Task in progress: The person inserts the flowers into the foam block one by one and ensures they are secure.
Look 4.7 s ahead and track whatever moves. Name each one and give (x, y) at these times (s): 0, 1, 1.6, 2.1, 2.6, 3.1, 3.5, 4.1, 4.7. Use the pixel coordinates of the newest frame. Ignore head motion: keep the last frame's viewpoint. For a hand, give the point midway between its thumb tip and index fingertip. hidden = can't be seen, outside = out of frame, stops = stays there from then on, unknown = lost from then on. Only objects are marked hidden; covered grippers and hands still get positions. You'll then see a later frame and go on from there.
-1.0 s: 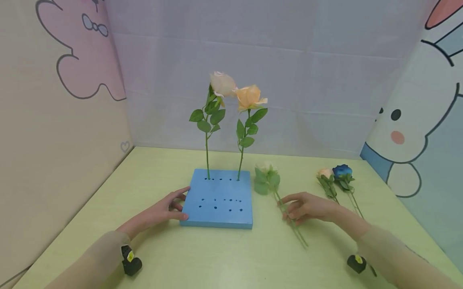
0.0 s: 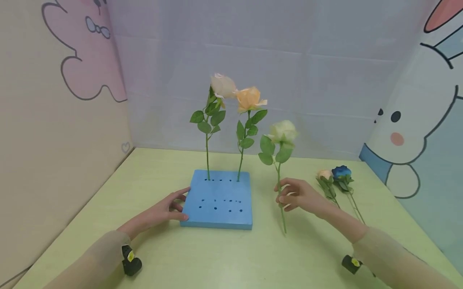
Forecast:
cream-white rose: (280, 158) (237, 142) (214, 140) (206, 143) (207, 144) (203, 147) (206, 149) (203, 147) (202, 148)
right hand: (275, 195) (230, 179) (206, 173) (198, 174) (198, 176) (197, 180) stops

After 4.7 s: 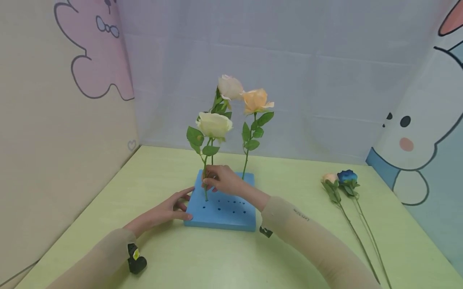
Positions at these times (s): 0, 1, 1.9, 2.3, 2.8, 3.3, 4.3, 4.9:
right hand: (202, 182) (205, 180) (271, 174) (302, 175) (335, 178) (338, 194) (344, 215) (345, 220)

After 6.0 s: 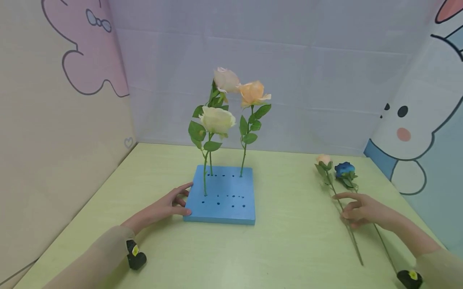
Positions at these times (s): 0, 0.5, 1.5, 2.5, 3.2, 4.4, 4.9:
peach rosebud with dark stem: (332, 186) (327, 174) (284, 149) (241, 140) (228, 142) (224, 148) (225, 149)
right hand: (335, 206) (329, 197) (283, 179) (237, 165) (225, 166) (223, 171) (223, 173)

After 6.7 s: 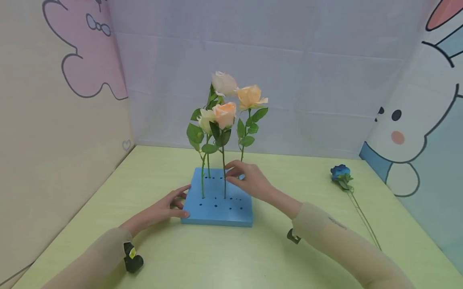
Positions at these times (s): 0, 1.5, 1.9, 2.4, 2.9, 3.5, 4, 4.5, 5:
right hand: (224, 175) (306, 166) (331, 173) (348, 182) (353, 192) (358, 205) (358, 208) (357, 210) (353, 211)

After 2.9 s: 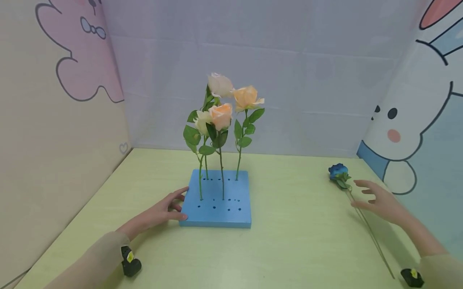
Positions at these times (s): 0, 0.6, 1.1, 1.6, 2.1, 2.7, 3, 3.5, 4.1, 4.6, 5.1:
blue rose: (349, 191) (349, 191) (349, 191) (349, 192) (342, 193) (333, 192) (327, 192) (315, 179) (295, 148) (275, 135) (259, 132)
right hand: (351, 191) (356, 203) (356, 207) (355, 208) (351, 209) (342, 211) (334, 210) (319, 200) (292, 173) (268, 162) (251, 156)

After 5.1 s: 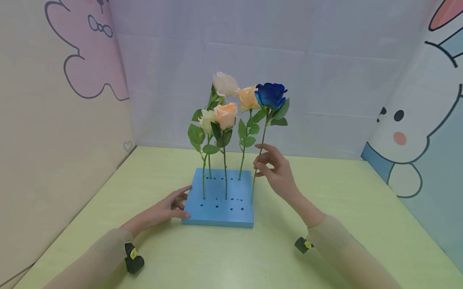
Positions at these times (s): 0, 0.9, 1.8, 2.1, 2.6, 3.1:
blue rose: (264, 132) (252, 132) (246, 135) (245, 137) (244, 140) hidden
right hand: (255, 156) (243, 153) (238, 156) (237, 157) (236, 161) unknown

